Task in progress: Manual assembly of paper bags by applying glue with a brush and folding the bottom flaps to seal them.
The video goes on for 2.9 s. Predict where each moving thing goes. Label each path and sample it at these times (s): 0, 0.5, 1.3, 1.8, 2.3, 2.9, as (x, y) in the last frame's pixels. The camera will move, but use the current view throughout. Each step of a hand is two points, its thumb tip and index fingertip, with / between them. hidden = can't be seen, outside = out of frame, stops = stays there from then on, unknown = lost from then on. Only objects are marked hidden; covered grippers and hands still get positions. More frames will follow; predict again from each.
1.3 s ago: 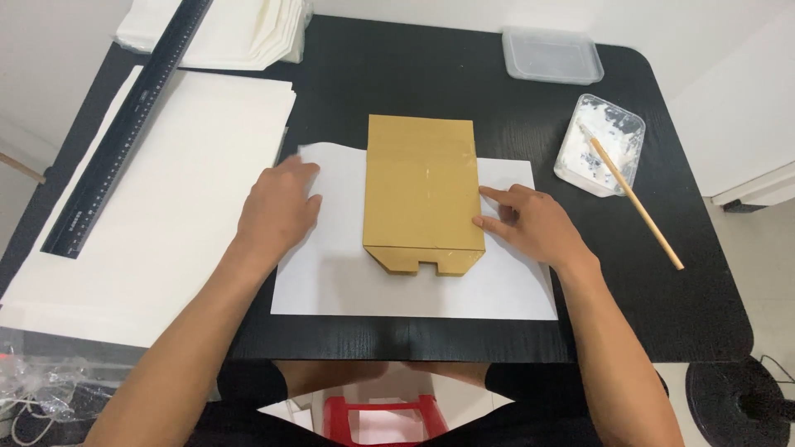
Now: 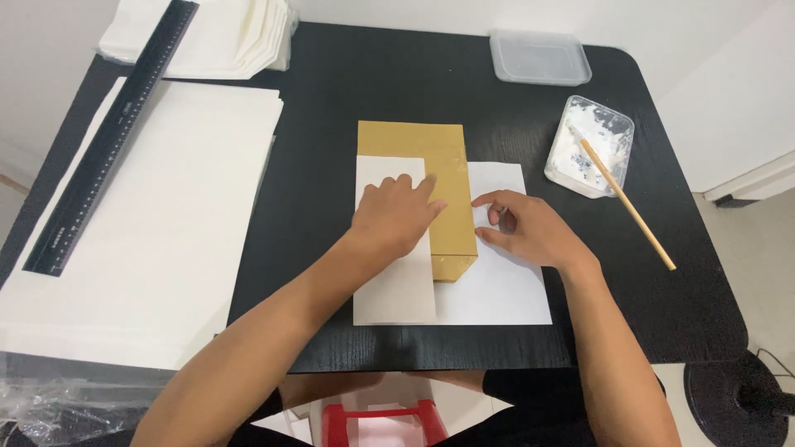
left hand: (436, 208)/(424, 192) (402, 218)/(412, 208) (404, 228)/(413, 213) (406, 231)/(413, 213) (406, 230)/(416, 202) (404, 232)/(415, 206)
right hand: (477, 233)/(474, 205) (477, 229)/(474, 204) (506, 223)/(542, 169) (459, 219)/(471, 220) (411, 232)/(418, 234) (430, 219)/(425, 179)

